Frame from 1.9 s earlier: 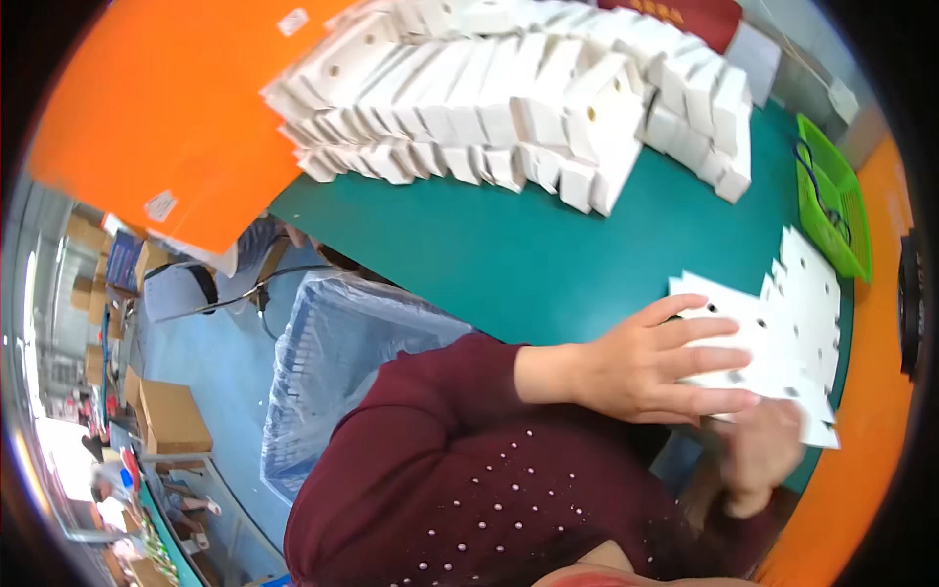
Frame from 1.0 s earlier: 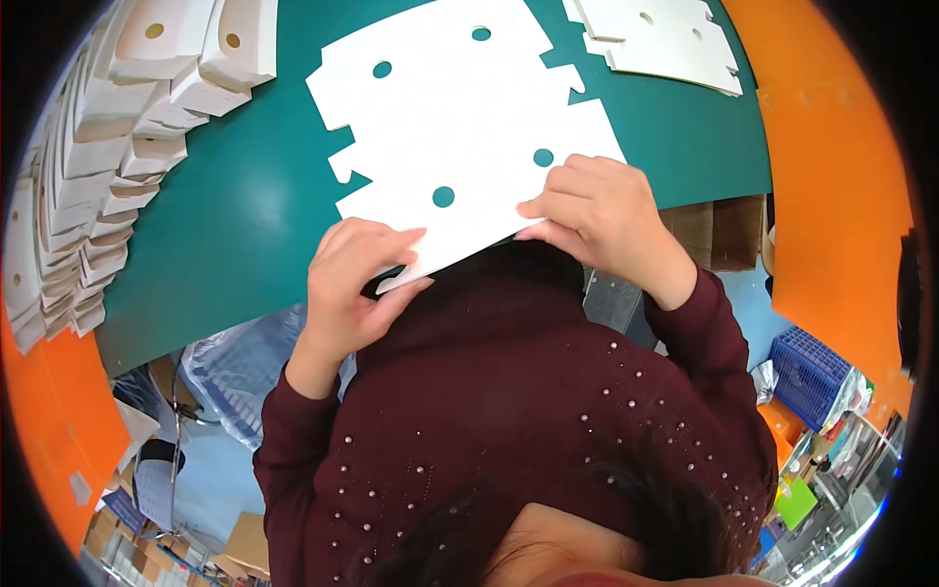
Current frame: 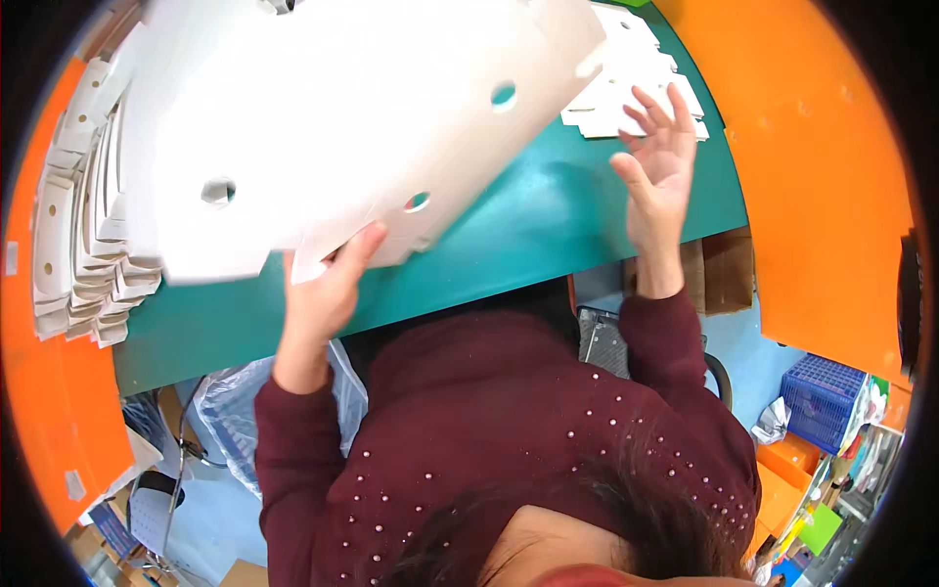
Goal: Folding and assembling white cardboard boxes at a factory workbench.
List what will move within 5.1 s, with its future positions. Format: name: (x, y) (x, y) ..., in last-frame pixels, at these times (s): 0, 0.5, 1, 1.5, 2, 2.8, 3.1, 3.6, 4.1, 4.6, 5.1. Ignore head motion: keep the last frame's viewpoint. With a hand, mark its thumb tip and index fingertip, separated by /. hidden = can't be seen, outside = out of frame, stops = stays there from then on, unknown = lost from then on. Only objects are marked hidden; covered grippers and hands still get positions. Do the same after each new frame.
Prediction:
bunch of white die-cut cardboard blanks: (359, 125) (498, 338) (490, 345) (453, 169) (459, 216) (464, 237) (466, 234) (467, 241) (466, 244) (469, 236) (463, 215)
left hand: (377, 228)/(373, 218) (400, 319)/(433, 298) (385, 332)/(404, 292) (373, 256)/(364, 234) (390, 282)/(374, 255) (413, 266)/(390, 246) (407, 280)/(392, 253) (406, 288)/(429, 269) (397, 283)/(432, 260) (410, 288)/(458, 279) (398, 261)/(431, 224)
right hand: (607, 148)/(657, 86) (578, 270)/(545, 246) (564, 249)/(541, 244) (554, 195)/(562, 179) (546, 235)/(560, 216) (538, 235)/(549, 200) (547, 240)/(545, 203) (554, 246)/(524, 242) (550, 243)/(514, 237) (545, 256)/(504, 263) (542, 237)/(508, 201)

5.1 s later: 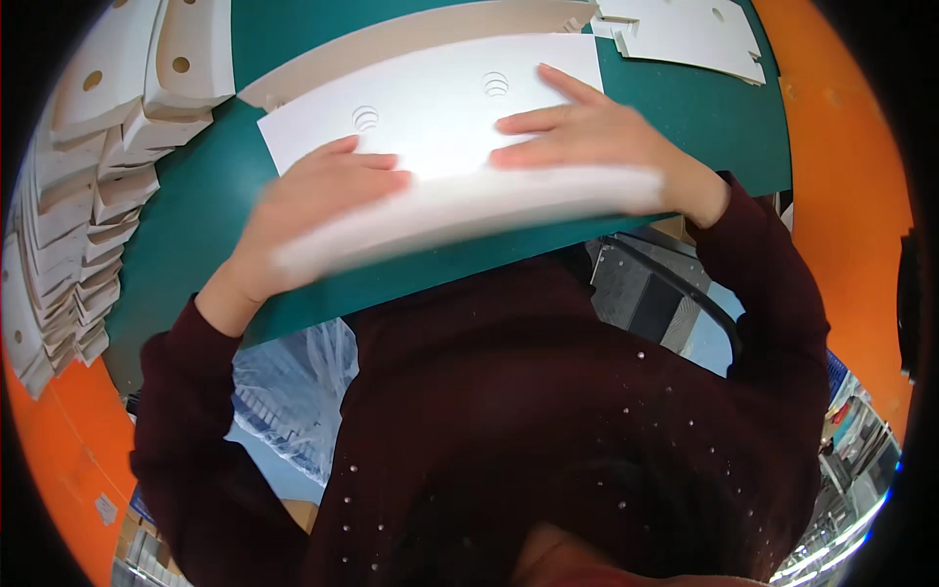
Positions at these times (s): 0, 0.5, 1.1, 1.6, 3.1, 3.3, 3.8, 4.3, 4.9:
bunch of white die-cut cardboard blanks: (448, 158) (440, 136) (450, 160) (457, 194) (457, 201) (457, 202) (454, 200) (448, 192) (434, 148)
left hand: (366, 224)/(404, 177) (352, 181)/(350, 145) (387, 245)/(403, 209) (394, 271)/(419, 232) (384, 262)/(418, 241) (385, 268)/(421, 247) (386, 272)/(429, 246) (379, 274)/(426, 236) (311, 179)/(318, 149)
right hand: (555, 187)/(510, 138) (533, 147)/(513, 83) (552, 192)/(535, 156) (549, 213)/(526, 213) (545, 216)/(520, 219) (548, 216)/(525, 212) (541, 236)/(517, 240) (556, 220)/(487, 245) (558, 131)/(544, 112)

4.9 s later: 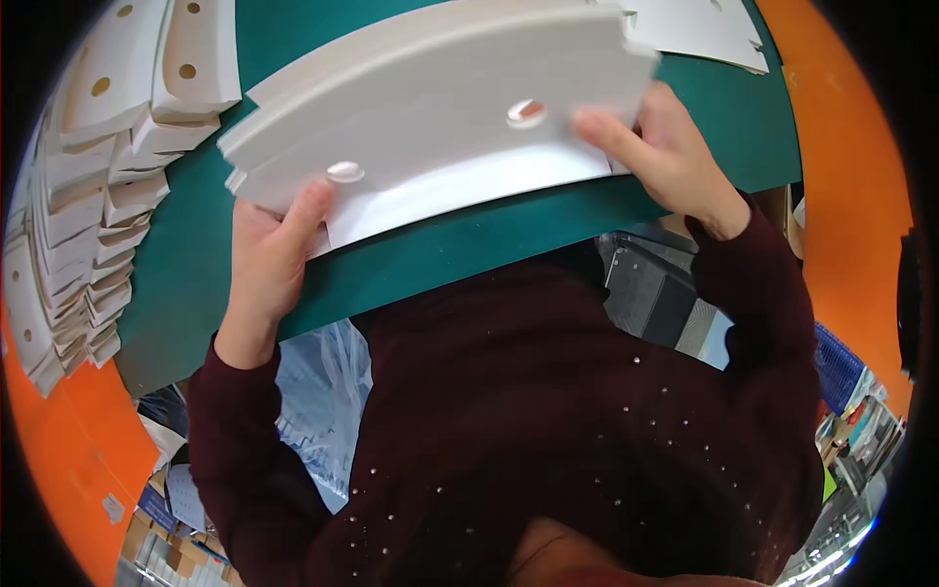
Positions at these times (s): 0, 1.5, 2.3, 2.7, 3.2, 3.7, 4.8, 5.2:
bunch of white die-cut cardboard blanks: (443, 147) (437, 125) (449, 110) (528, 183) (527, 193) (476, 123) (463, 133) (455, 135)
left hand: (318, 179)/(326, 151) (220, 212)/(278, 165) (335, 232)/(343, 205) (514, 301)/(568, 278) (499, 284)/(574, 241) (417, 271)/(468, 213) (441, 290)/(446, 261) (447, 280)/(451, 267)
right hand: (570, 126)/(556, 108) (579, 125)/(565, 84) (615, 96)/(608, 65) (614, 24)/(572, 30) (629, 305)/(599, 235) (543, 258)/(540, 232) (558, 276)/(553, 240) (532, 273)/(526, 249)

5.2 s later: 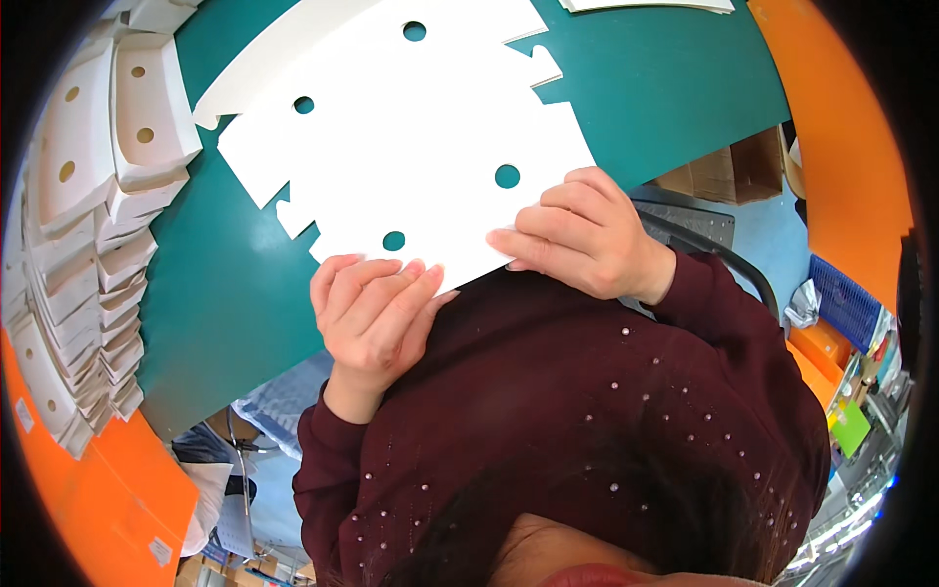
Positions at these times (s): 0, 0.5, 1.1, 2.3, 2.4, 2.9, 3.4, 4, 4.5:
bunch of white die-cut cardboard blanks: (411, 139) (413, 145) (413, 138) (438, 145) (438, 144) (440, 148) (434, 149) (434, 140) (441, 143)
left hand: (433, 283)/(432, 272) (436, 284)/(413, 282) (425, 266)/(400, 256) (501, 338)/(521, 281) (511, 305)/(553, 223) (487, 266)/(529, 197) (372, 266)/(367, 234) (387, 308)/(404, 199) (395, 314)/(416, 251)
right hand: (516, 263)/(503, 241) (505, 262)/(499, 251) (505, 248)/(515, 202) (528, 42)/(495, 3) (540, 46)/(522, 4) (538, 85)/(511, 47) (545, 81)/(512, 40) (536, 256)/(499, 218) (573, 226)/(586, 220)

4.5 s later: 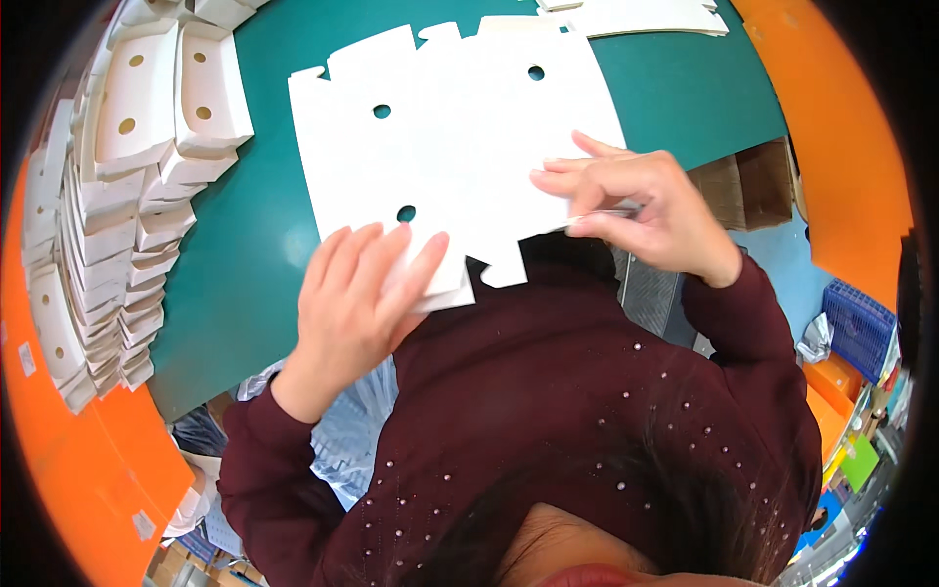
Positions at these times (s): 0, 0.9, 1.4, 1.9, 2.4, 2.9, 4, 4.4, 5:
bunch of white die-cut cardboard blanks: (467, 147) (485, 164) (492, 169) (465, 172) (418, 169) (391, 290) stops
single white cardboard box blank: hidden hidden hidden hidden hidden (390, 211) (397, 214) (402, 209) (409, 191)
left hand: (414, 301)/(438, 236) (456, 289)/(480, 269) (485, 292)/(498, 241) (230, 137)/(258, 81) (375, 287)/(369, 248) (347, 255)/(340, 256) (382, 257)/(384, 236) (353, 222)/(361, 220) (358, 160)/(360, 161)
right hand: (578, 223)/(589, 217) (354, 57)/(366, 33) (396, 125)/(372, 105) (523, 2)/outside (507, 316)/(498, 273) (499, 290)/(487, 282) (444, 236)/(450, 226) (454, 160)/(467, 162) (397, 102)/(384, 92)

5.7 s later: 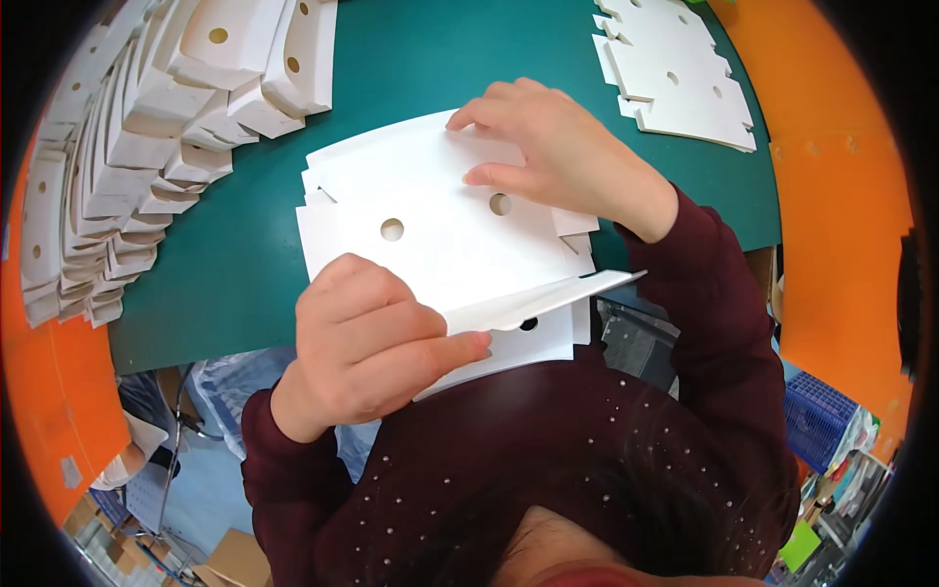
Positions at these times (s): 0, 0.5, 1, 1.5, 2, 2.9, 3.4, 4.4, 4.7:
single white cardboard box blank: (462, 271) (458, 245) (457, 210) (474, 218) (487, 221) (491, 210) (483, 113) (466, 158) (451, 158)
left hand: (460, 337)/(471, 334) (417, 213)/(413, 204) (425, 171)/(411, 174) (459, 166)/(444, 169) (468, 297)/(460, 276) (492, 265)/(482, 256) (364, 221)/(266, 122) (368, 96)/(380, 59) (375, 120)/(351, 92)
right hand: (483, 168)/(473, 133) (456, 168)/(474, 160) (452, 142)/(464, 150) (495, 147)/(503, 155) (494, 158)/(497, 160) (495, 160)/(500, 165) (637, 106)/(623, 102) (559, 167)/(571, 68) (590, 93)/(521, 6)

